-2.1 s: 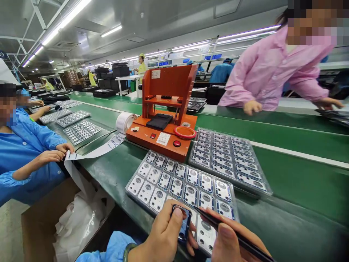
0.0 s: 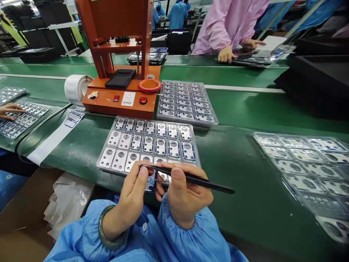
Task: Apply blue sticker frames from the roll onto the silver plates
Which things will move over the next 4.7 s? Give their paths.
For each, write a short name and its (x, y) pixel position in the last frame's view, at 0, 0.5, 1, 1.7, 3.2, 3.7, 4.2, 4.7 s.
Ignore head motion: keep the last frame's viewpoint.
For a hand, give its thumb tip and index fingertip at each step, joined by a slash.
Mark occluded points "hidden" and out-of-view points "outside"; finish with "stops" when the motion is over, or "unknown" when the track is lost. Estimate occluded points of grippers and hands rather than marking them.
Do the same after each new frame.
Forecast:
silver plate with blue sticker frame: (149, 178) (147, 176) (146, 175) (147, 174) (149, 175) (148, 173) stops
black tweezers: (192, 179) (188, 178) (200, 178) (168, 168) (167, 165) (168, 166) (179, 165) (171, 164)
left hand: (147, 167)/(155, 167) (146, 166)/(154, 165) (144, 169)/(152, 164) (139, 162)/(152, 166) (145, 161)/(152, 171) (146, 162)/(151, 170) (136, 156)/(149, 160) (142, 158)/(153, 162)
right hand: (171, 169)/(174, 168) (167, 167)/(170, 166) (189, 165)/(182, 164) (152, 165)/(150, 160) (156, 163)/(150, 162) (157, 162)/(150, 162) (167, 161)/(158, 156) (156, 160)/(153, 160)

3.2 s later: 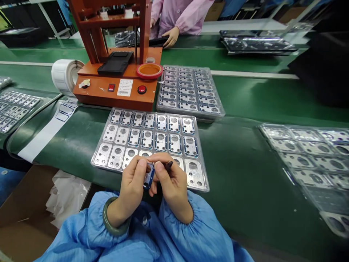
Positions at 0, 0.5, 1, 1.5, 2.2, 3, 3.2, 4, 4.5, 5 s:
black tweezers: (167, 165) (169, 165) (182, 165) (172, 163) (179, 165) (188, 175) (189, 175) (180, 174) (178, 175) (176, 174)
left hand: (144, 159)/(151, 170) (144, 161)/(149, 169) (133, 155)/(148, 158) (139, 157)/(152, 161) (140, 159)/(151, 159) (149, 164)/(160, 162) (150, 165)/(159, 163) (149, 167)/(159, 169) (150, 167)/(159, 172) (149, 168)/(156, 173)
right hand: (156, 162)/(149, 161) (157, 161)/(149, 160) (168, 160)/(157, 153) (155, 159)/(152, 159) (164, 160)/(159, 159) (172, 165)/(167, 173) (172, 165)/(167, 172) (166, 164)/(161, 173) (164, 164)/(160, 176) (163, 163)/(158, 174)

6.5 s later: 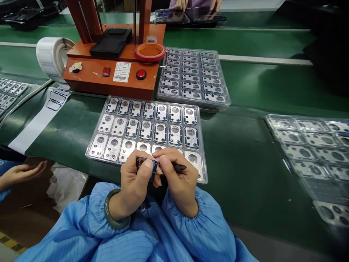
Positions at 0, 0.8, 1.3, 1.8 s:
black tweezers: (177, 167) (177, 167) (176, 166) (175, 180)
left hand: (149, 160)/(155, 166) (148, 159)/(155, 166) (145, 154)/(153, 162) (141, 155)/(149, 162)
right hand: (162, 156)/(157, 166) (162, 157)/(157, 166) (162, 156)/(157, 166) (162, 167)/(158, 163)

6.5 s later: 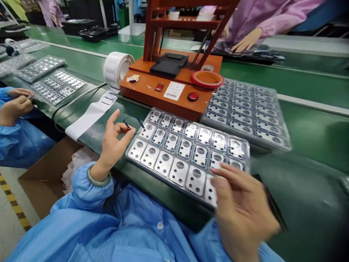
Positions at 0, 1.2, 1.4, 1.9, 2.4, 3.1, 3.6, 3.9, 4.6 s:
blue sticker frame: (134, 126) (152, 145) (148, 139) (148, 129) stops
left hand: (132, 130)/(119, 110) (145, 143)/(146, 144) (140, 136)/(140, 140) (143, 130)/(142, 133) (142, 132)/(142, 134) stops
right hand: (213, 179)/(216, 170) (159, 147)/(158, 150) (157, 140)/(154, 142) (150, 130)/(150, 135) (150, 131)/(149, 137) (150, 131)/(148, 136) (151, 131)/(148, 136) (152, 133)/(148, 137) (152, 135)/(149, 137)

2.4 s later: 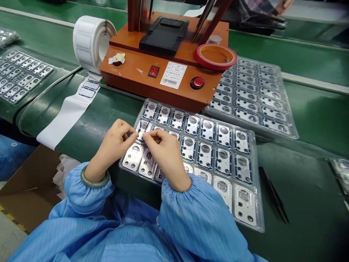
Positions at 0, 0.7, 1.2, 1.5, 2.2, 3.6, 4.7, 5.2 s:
blue sticker frame: (142, 132) (141, 131) (141, 131) (142, 131) (142, 131) (143, 129) (175, 170) (174, 164)
silver plate: (142, 130) (142, 130) (142, 130) (142, 130) (142, 130) (142, 130) (166, 157) (166, 153)
left hand: (135, 134)/(135, 136) (135, 134)/(135, 137) (135, 134)/(135, 138) (135, 134)/(135, 136) (136, 134)/(136, 137) (134, 135)/(136, 135) (166, 182)/(163, 160) (178, 177)/(176, 162)
right hand: (145, 133)/(144, 139) (145, 133)/(143, 138) (146, 133)/(143, 138) (147, 135)/(143, 139) (148, 136)/(144, 137) (145, 138)/(146, 138) (182, 177)/(182, 171) (181, 174)/(180, 169)

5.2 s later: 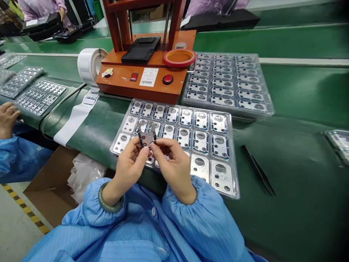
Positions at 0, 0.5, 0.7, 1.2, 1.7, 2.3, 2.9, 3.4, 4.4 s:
blue sticker frame: (147, 139) (147, 140) (148, 142) (145, 141) (148, 142) (148, 144) (147, 148) stops
silver plate: (147, 136) (148, 137) (148, 139) (145, 138) (147, 140) (147, 142) (146, 147) stops
left hand: (149, 147)/(149, 138) (147, 148)/(148, 141) (140, 146)/(146, 141) (141, 144)/(145, 145) (140, 143)/(144, 150) (140, 143)/(146, 142) (140, 142)/(145, 135) (138, 141)/(146, 142) (138, 139)/(142, 141)
right hand: (153, 146)/(152, 143) (152, 148)/(152, 145) (153, 149)/(153, 145) (152, 150)/(152, 147) (151, 154)/(152, 150) (152, 155)/(152, 150) (153, 158)/(152, 155) (150, 160)/(150, 160) (150, 160)/(149, 158)

